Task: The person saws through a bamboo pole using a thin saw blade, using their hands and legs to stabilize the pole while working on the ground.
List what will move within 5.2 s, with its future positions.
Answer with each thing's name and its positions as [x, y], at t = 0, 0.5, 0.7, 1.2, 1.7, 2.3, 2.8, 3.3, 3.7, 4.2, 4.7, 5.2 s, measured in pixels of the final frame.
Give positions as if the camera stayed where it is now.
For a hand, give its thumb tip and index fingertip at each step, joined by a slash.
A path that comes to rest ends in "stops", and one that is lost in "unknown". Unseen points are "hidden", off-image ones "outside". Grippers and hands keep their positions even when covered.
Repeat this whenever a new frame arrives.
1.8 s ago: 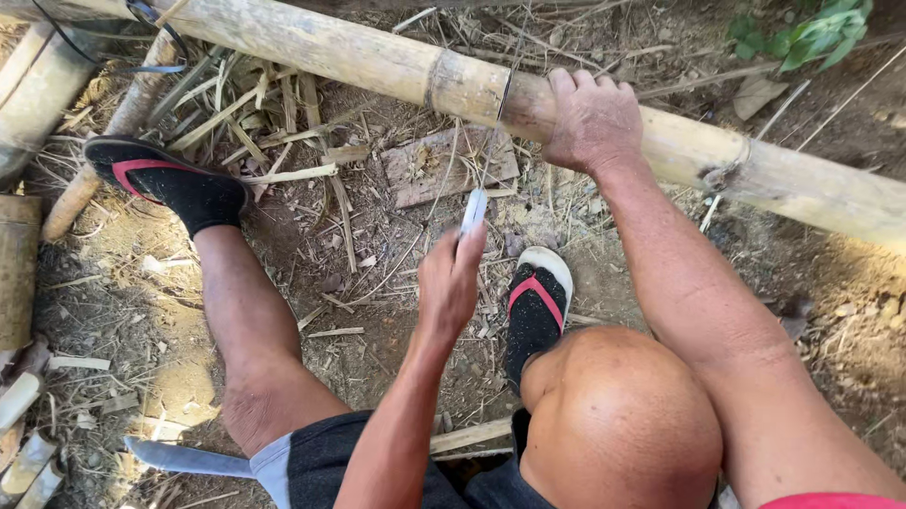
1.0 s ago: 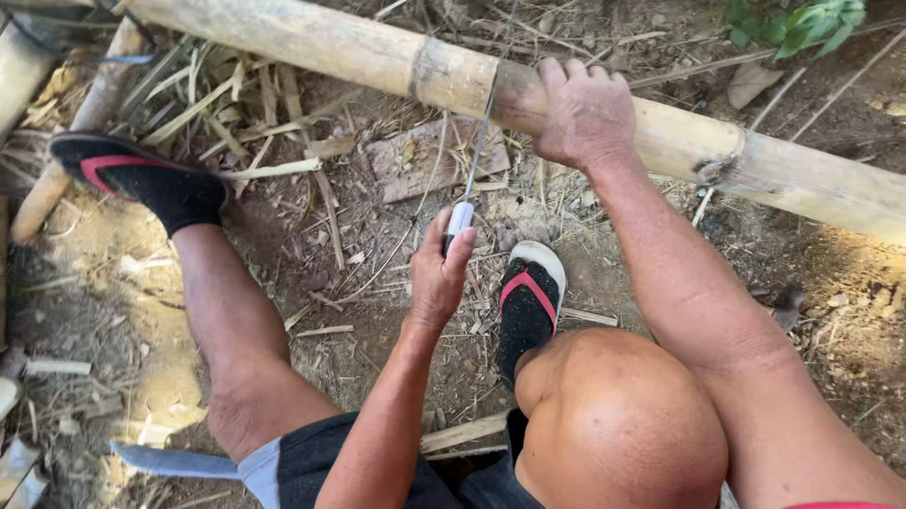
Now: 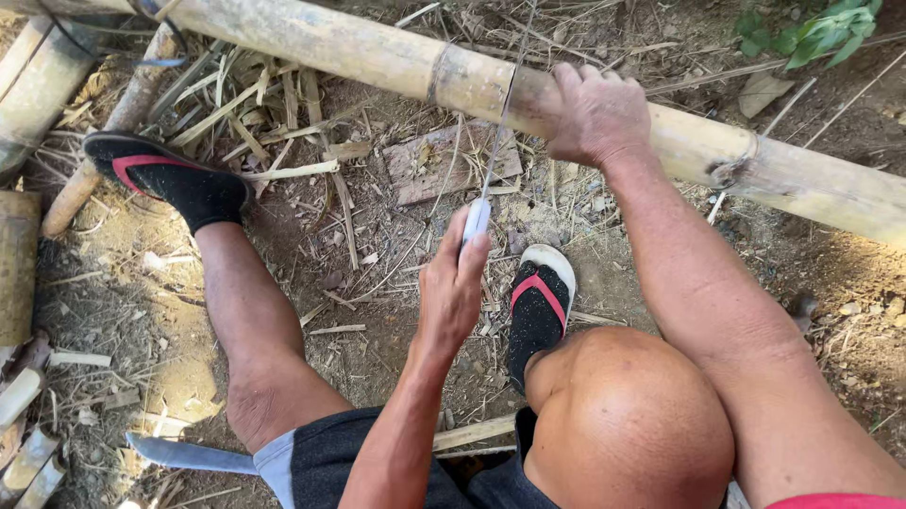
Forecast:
hand saw with white and black handle: [493, 158] [459, 279] [492, 156] [453, 291] [494, 155] [489, 202] [482, 185] [476, 228] [454, 309] [486, 197] [493, 156] [441, 322]
left hand: [483, 237]/[468, 206] [440, 370]/[428, 335] [485, 224]/[471, 204] [436, 389]/[423, 350] [488, 217]/[474, 194] [477, 293]/[460, 261] [466, 278]/[455, 254] [465, 312]/[452, 286] [436, 402]/[425, 369] [472, 271]/[463, 250] [486, 224]/[480, 211] [425, 407]/[419, 375]
right hand: [562, 144]/[567, 78] [567, 149]/[574, 73] [565, 150]/[571, 79] [565, 147]/[572, 88] [569, 144]/[576, 72] [568, 145]/[576, 92] [562, 144]/[569, 89] [555, 153]/[566, 99] [570, 147]/[576, 91] [568, 148]/[572, 91] [567, 138]/[570, 86] [565, 137]/[571, 74]

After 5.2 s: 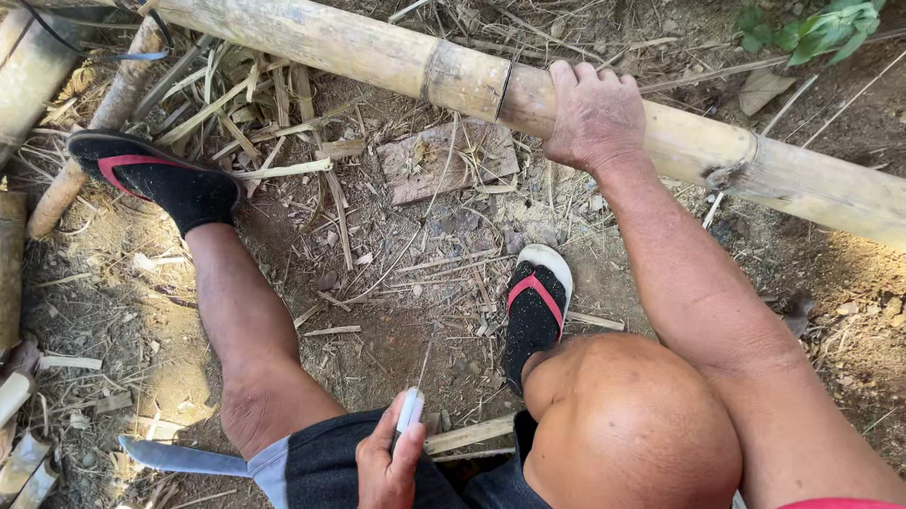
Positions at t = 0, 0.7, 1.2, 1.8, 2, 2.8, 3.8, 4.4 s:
hand saw with white and black handle: [433, 328] [450, 277] [480, 170] [484, 173] [478, 167] [487, 151] [449, 285] [480, 162]
left hand: [418, 415]/[411, 381] [431, 369]/[419, 340] [471, 247]/[465, 234] [476, 243]/[475, 238] [464, 251]/[454, 235] [475, 230]/[469, 227] [431, 382]/[426, 357] [468, 244]/[465, 242]
right hand: [560, 140]/[566, 75] [564, 131]/[567, 80] [568, 135]/[573, 73] [562, 152]/[569, 80] [558, 149]/[568, 83] [563, 152]/[569, 84] [562, 156]/[567, 97] [561, 153]/[566, 96]

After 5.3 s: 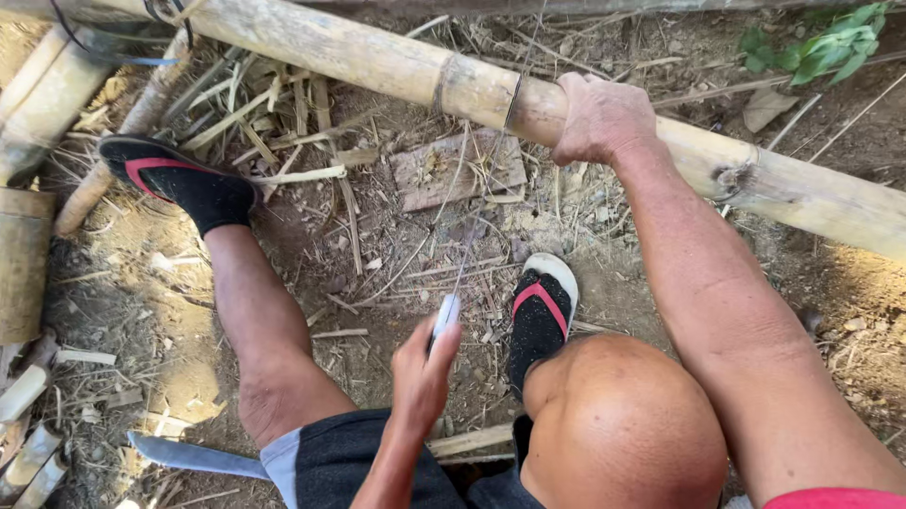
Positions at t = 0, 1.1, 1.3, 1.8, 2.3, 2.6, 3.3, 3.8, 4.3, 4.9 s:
hand saw with white and black handle: [469, 243] [464, 264] [495, 167] [453, 279] [505, 124] [457, 294] [491, 166] [497, 164] [488, 169] [470, 170]
long bamboo pole: [534, 109] [541, 109] [536, 111] [541, 111] [538, 113] [537, 110] [551, 121] [566, 164] [561, 156] [548, 108]
left hand: [452, 330]/[447, 317] [446, 354]/[440, 339] [486, 236]/[484, 247] [422, 377]/[426, 387] [481, 205]/[478, 232] [444, 371]/[435, 356] [484, 239]/[477, 249] [483, 255]/[468, 261] [455, 204]/[473, 226] [390, 82]/[413, 99]
right hand: [566, 158]/[570, 104] [571, 161]/[573, 104] [569, 165]/[572, 101] [561, 162]/[569, 107] [562, 163]/[571, 104] [560, 163]/[571, 98] [587, 173]/[600, 100] [751, 243]/[790, 171] [806, 268]/[860, 188] [824, 258]/[850, 186]

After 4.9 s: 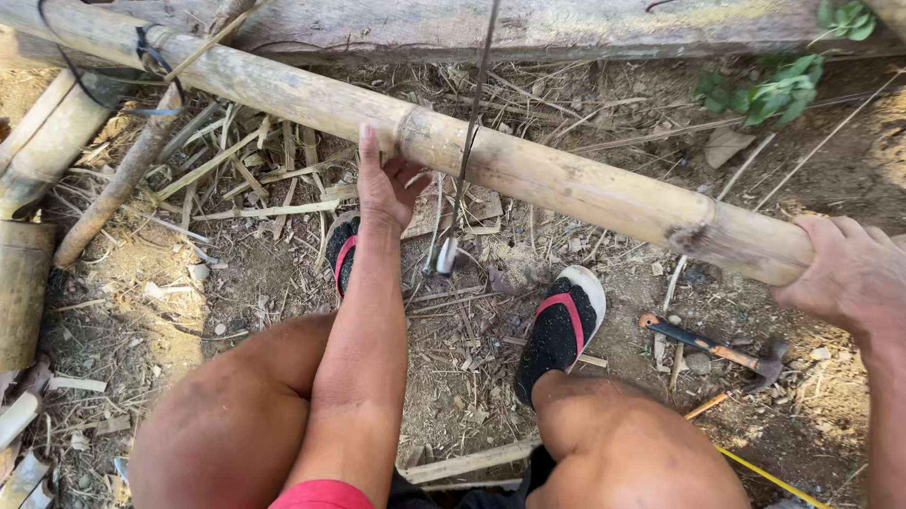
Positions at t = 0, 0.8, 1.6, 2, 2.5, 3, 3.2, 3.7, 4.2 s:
hand saw with white and black handle: [467, 156] [467, 156] [467, 156] [467, 156] [467, 156] [500, 188] [495, 176] [505, 150] [509, 168]
long bamboo pole: [503, 163] [471, 220] [474, 232] [520, 249] [558, 201] [560, 162] [595, 157] stops
left hand: [364, 131]/[391, 141] [354, 172]/[384, 158] [361, 171]/[386, 159] [411, 161]/[416, 156] [445, 171]/[448, 163] [493, 240]/[483, 225] [480, 227]/[473, 223] [478, 200]/[465, 190] [457, 263]/[455, 220]
right hand: [783, 298]/[806, 228] [730, 379]/[756, 310] [709, 391]/[736, 335] [726, 441]/[758, 399] [747, 435]/[769, 393] [759, 389]/[803, 328] [714, 398]/[741, 363] [691, 503]/[724, 465] [668, 467]/[704, 431]

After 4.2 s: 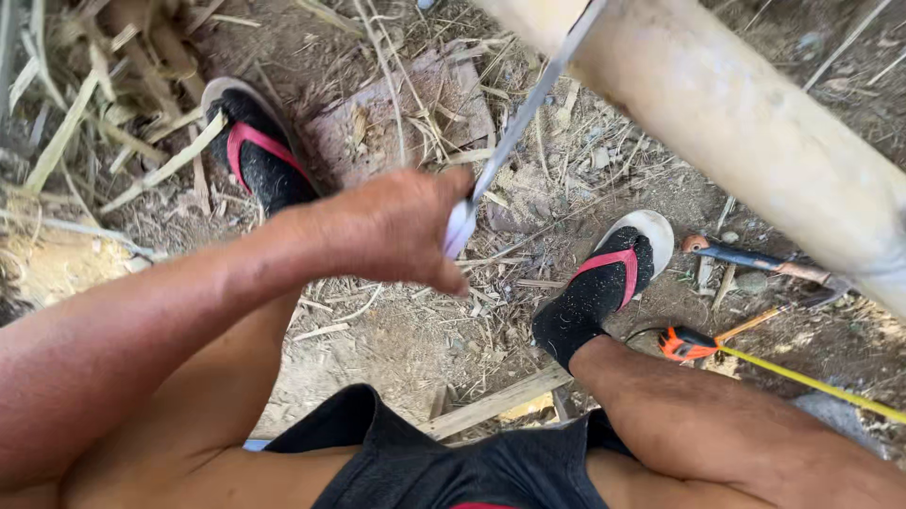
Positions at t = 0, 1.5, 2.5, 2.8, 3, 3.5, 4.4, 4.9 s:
hand saw with white and black handle: [512, 130] [506, 188] [563, 18] outside outside [438, 36] [424, 75] [377, 98]
long bamboo pole: [658, 64] [623, 84] [645, 57] outside outside outside outside outside
left hand: [460, 289]/[447, 217] [487, 262]/[471, 227] [483, 235]/[479, 222] [428, 173]/[420, 167] [423, 150]/[417, 153] [424, 214]/[417, 207] [417, 213]/[412, 198] [387, 230]/[375, 175]
right hand: [734, 422]/[780, 382] [780, 291]/outside [796, 182]/[852, 106] [757, 84]/outside [769, 46]/outside [725, 141]/[765, 65] [689, 162]/[783, 55] [538, 95]/outside

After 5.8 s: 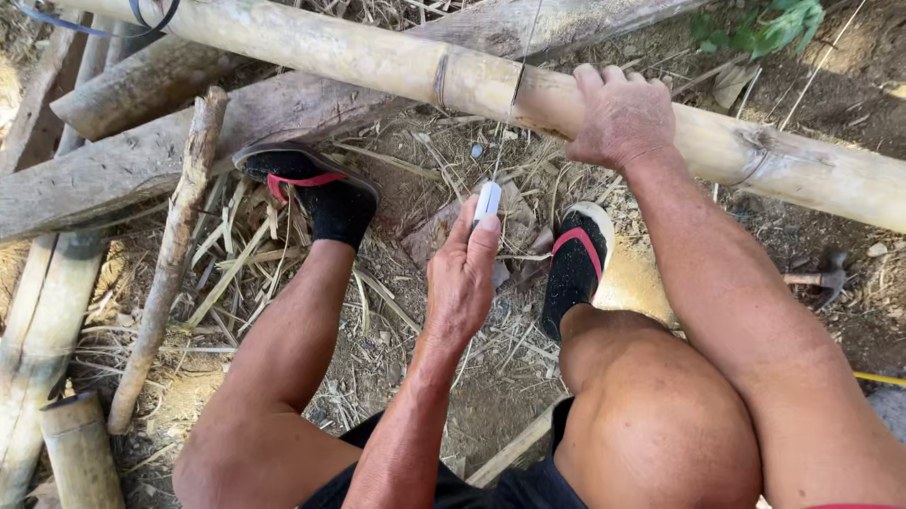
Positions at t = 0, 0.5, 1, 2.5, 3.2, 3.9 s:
hand saw with white and black handle: [505, 134] [473, 297] [475, 281] [477, 271] [480, 268] [460, 306]
left hand: [490, 220]/[474, 196] [440, 413]/[429, 371] [444, 421]/[427, 373] [457, 380]/[441, 351] [456, 382]/[446, 355] [437, 421]/[431, 395]
right hand: [573, 159]/[585, 92] [560, 152]/[584, 86] [567, 157]/[582, 86] [562, 155]/[581, 90] [575, 153]/[587, 98] [570, 168]/[581, 113]

